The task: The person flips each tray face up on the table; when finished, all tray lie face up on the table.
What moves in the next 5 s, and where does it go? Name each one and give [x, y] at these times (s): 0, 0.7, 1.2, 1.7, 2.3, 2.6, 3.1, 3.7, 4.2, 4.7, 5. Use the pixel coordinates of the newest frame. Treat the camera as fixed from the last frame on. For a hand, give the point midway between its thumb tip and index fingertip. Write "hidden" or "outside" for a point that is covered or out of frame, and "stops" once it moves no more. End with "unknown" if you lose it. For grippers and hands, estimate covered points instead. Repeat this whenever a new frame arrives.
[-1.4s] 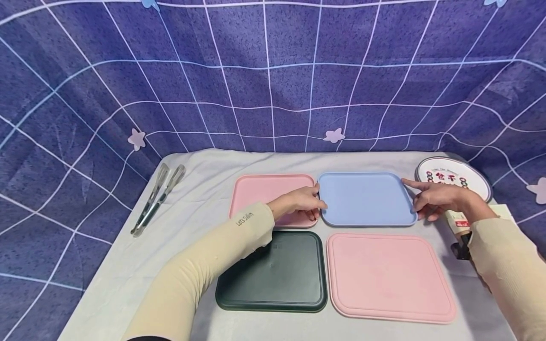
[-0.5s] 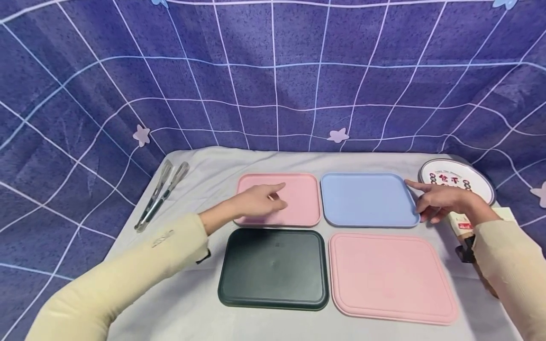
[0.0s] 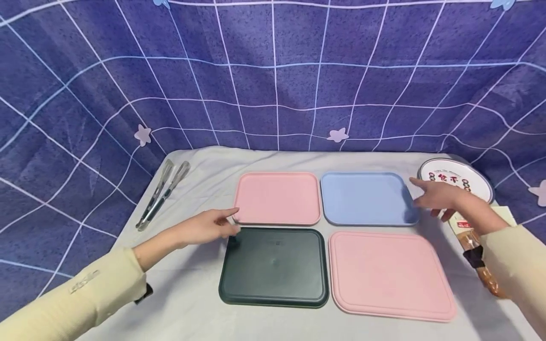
dark green tray: [274, 267] [274, 267] [274, 267] [275, 266] [275, 265] [274, 265] [265, 265] [261, 261] [260, 255] [258, 250] [259, 249]
left hand: [233, 217] [222, 251] [222, 254] [220, 254] [216, 255] [214, 256] [210, 255] [207, 247] [209, 238] [213, 233] [218, 229]
right hand: [402, 193] [319, 248] [317, 248] [316, 249] [318, 250] [316, 250] [309, 252] [306, 252] [304, 252] [301, 252] [299, 251]

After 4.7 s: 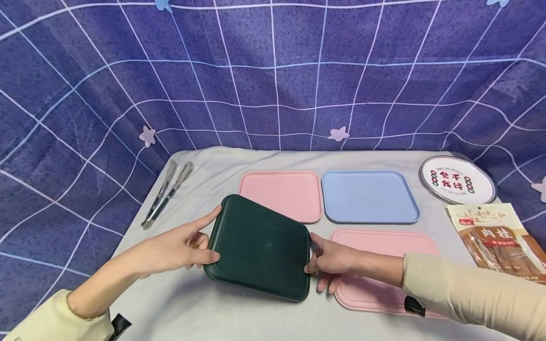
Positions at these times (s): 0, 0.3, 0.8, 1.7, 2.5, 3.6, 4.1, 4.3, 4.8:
dark green tray: [259, 247] [260, 246] [263, 243] [279, 241] [286, 241] [295, 241] [318, 241] [336, 245] [341, 247]
left hand: [214, 229] [219, 225] [226, 222] [258, 222] [269, 234] [268, 242] [249, 237] stops
right hand: [302, 249] [300, 248] [296, 242] [260, 191] [265, 194] [283, 196] [313, 185] [340, 189] [364, 196]

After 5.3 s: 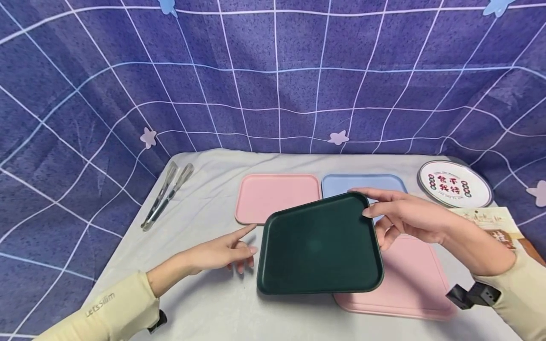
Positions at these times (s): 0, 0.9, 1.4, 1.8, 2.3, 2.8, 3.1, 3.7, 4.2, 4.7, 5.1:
dark green tray: [320, 246] [293, 236] [282, 241] [275, 248] [272, 251] [272, 259] [272, 261] stops
left hand: [251, 236] [231, 229] [220, 232] [215, 236] [214, 237] [215, 244] [216, 248] stops
right hand: [350, 202] [334, 204] [329, 216] [324, 228] [321, 237] [322, 249] [321, 252] stops

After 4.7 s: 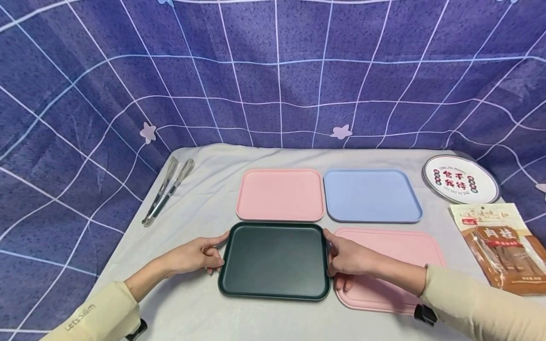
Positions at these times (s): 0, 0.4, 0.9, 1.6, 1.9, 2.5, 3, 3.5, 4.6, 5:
left hand: [220, 246] [221, 246] [221, 246] [221, 246] [222, 246] [222, 246] [222, 240] [271, 233] [332, 256] [332, 259]
right hand: [321, 249] [320, 250] [320, 249] [320, 250] [320, 249] [320, 249] [320, 248] [354, 242] [440, 267] [439, 267]

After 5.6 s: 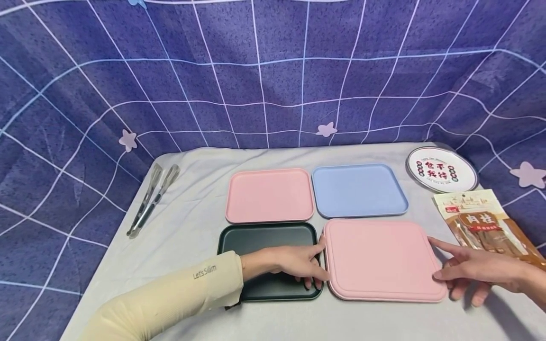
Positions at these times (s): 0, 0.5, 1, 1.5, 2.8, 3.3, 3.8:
large pink tray: [383, 260] [379, 256] [377, 255] [375, 246] [378, 240] [382, 239] [386, 238]
left hand: [321, 253] [319, 247] [319, 247] [326, 233] [339, 219] [344, 219] [354, 219]
right hand: [427, 256] [423, 254] [421, 253] [417, 252] [389, 207] [351, 193] [350, 195]

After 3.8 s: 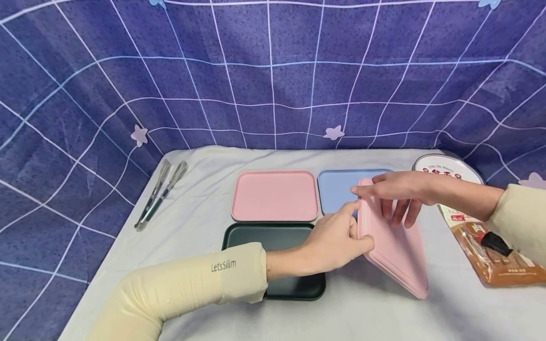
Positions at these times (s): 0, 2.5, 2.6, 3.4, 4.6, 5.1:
large pink tray: [392, 241] [443, 233] [442, 235] [417, 235] [393, 254] [389, 262]
left hand: [360, 221] [339, 219] [338, 220] [332, 216] [325, 235] [324, 246]
right hand: [357, 197] [485, 181] [483, 182] unknown

